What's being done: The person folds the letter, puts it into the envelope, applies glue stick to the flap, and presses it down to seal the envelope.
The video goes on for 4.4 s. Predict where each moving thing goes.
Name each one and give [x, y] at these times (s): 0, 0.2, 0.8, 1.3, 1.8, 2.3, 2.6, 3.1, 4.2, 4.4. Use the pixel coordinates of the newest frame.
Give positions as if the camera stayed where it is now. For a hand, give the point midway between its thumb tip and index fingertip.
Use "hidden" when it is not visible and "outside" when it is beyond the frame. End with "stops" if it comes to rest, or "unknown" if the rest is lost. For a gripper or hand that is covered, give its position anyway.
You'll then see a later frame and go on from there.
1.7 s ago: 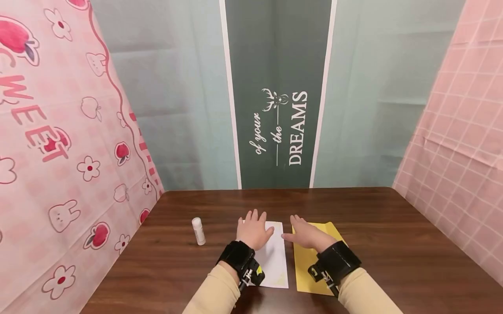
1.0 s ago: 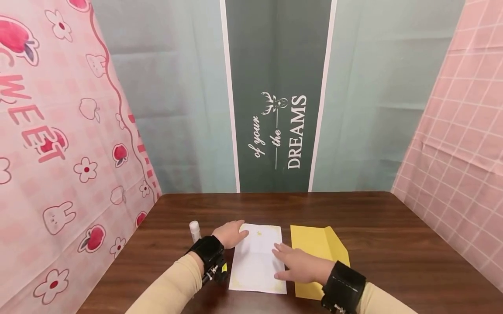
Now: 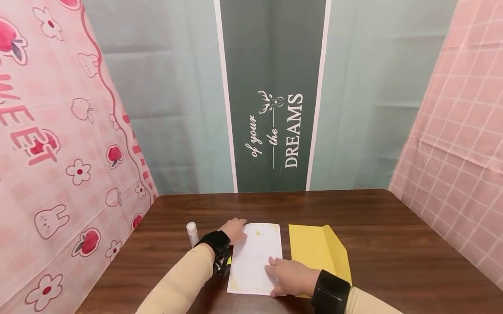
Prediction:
white letter paper: [255, 257] [256, 255] [256, 256] [256, 262] [262, 265] [261, 250] [258, 257] [259, 247] [258, 238] [256, 239]
left hand: [250, 232] [251, 228] [250, 231] [255, 252] [254, 275] [252, 261] [257, 247] [242, 236] [241, 239] [235, 246]
right hand: [272, 289] [272, 289] [273, 285] [274, 281] [271, 276] [273, 246] [281, 247] [285, 239] [286, 240] [284, 247]

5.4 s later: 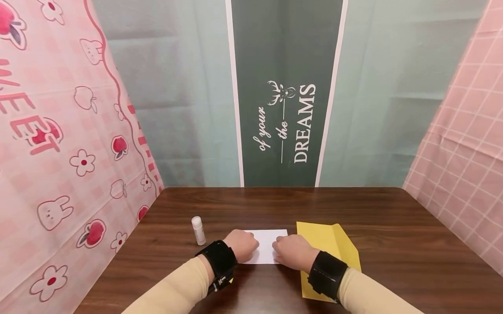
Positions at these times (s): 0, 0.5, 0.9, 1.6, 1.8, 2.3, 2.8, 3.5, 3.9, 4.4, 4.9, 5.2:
left hand: [256, 253] [262, 247] [267, 243] [268, 242] [268, 242] [267, 243] [265, 243] [260, 248] [262, 250] [265, 242] stops
right hand: [283, 260] [275, 249] [273, 244] [271, 244] [271, 244] [272, 244] [273, 244] [277, 251] [278, 250] [272, 243] stops

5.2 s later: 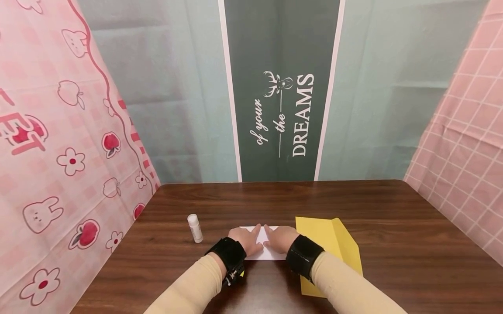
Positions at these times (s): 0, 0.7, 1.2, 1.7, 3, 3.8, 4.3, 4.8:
left hand: [265, 238] [267, 239] [265, 238] [265, 239] [260, 239] [256, 240] [257, 247] [257, 246]
right hand: [270, 240] [270, 239] [270, 240] [270, 240] [275, 240] [277, 249] stops

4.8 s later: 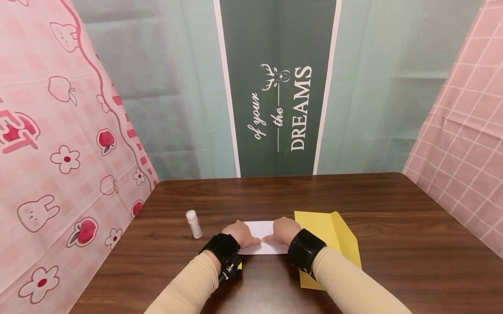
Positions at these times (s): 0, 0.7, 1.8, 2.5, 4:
white letter paper: [262, 237] [261, 235] [253, 215] [263, 226] [263, 232]
left hand: [256, 241] [255, 240] [239, 204] [259, 217] [256, 240]
right hand: [276, 242] [274, 239] [267, 231] [271, 225] [275, 244]

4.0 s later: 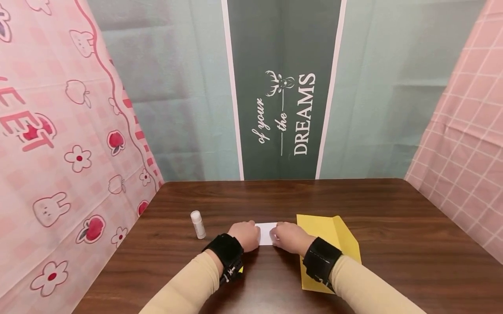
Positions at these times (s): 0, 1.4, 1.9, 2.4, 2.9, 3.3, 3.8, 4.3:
left hand: [259, 241] [272, 235] [272, 236] [272, 235] [269, 235] [265, 236] [264, 242] [265, 241]
right hand: [278, 245] [271, 237] [272, 237] [272, 237] [275, 238] [276, 242] stops

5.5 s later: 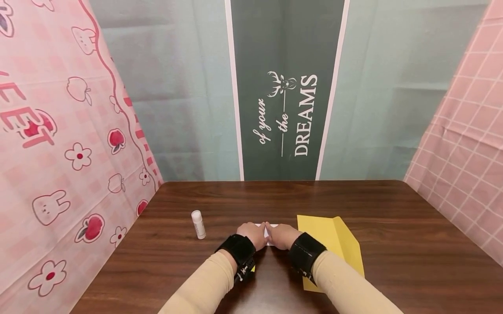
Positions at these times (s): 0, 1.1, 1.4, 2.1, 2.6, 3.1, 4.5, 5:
left hand: [271, 234] [272, 235] [272, 235] [271, 234] [266, 241] [267, 238] [262, 238] [260, 245]

